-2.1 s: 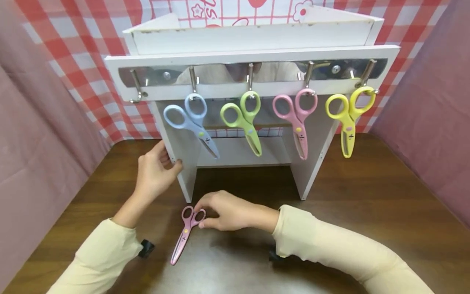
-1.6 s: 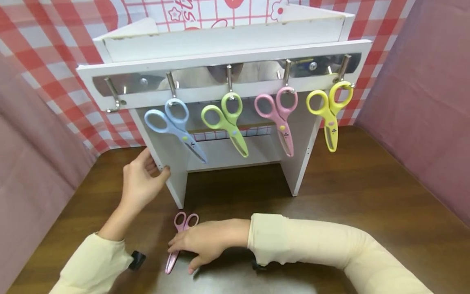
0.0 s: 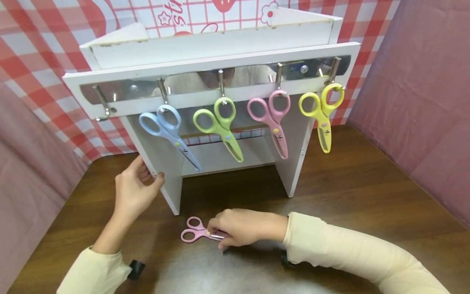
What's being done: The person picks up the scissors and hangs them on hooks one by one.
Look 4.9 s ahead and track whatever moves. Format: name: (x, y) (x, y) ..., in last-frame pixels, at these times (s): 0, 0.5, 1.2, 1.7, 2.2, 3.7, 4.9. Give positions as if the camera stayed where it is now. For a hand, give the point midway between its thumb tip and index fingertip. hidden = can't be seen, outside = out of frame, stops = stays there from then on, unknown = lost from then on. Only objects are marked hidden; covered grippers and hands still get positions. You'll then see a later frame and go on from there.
light pink scissors: (206, 234) (206, 234) (216, 229) (220, 222) (224, 225) stops
right hand: (220, 240) (226, 235) (237, 226) (231, 228) stops

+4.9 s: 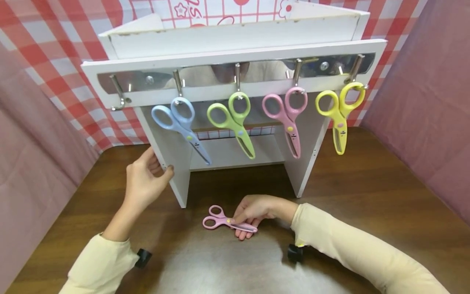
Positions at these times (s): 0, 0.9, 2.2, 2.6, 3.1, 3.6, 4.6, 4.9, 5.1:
light pink scissors: (228, 222) (231, 215) (228, 210) (225, 210) (220, 211) (215, 209) (203, 203) (199, 201) (197, 200)
right hand: (235, 226) (240, 222) (239, 219) (238, 217) (233, 219) (228, 217) (216, 211) (213, 210) (212, 210)

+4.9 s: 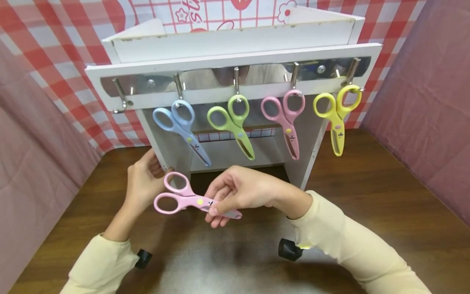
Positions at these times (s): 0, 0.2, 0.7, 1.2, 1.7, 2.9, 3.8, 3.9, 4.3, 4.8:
light pink scissors: (199, 202) (197, 200) (191, 194) (168, 181) (159, 170) (145, 143) (148, 141) (148, 141) (147, 146) (142, 144)
right hand: (212, 210) (211, 211) (206, 206) (185, 194) (177, 183) (162, 151) (164, 150) (165, 150) (164, 160) (172, 175)

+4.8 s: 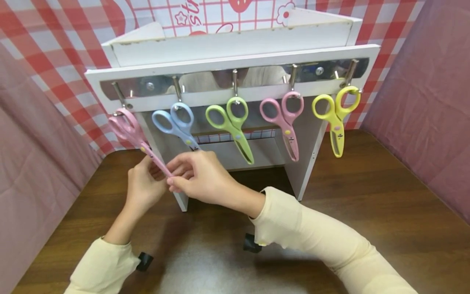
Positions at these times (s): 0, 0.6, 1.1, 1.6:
right hand: (172, 177) (201, 191) (235, 200) (271, 206)

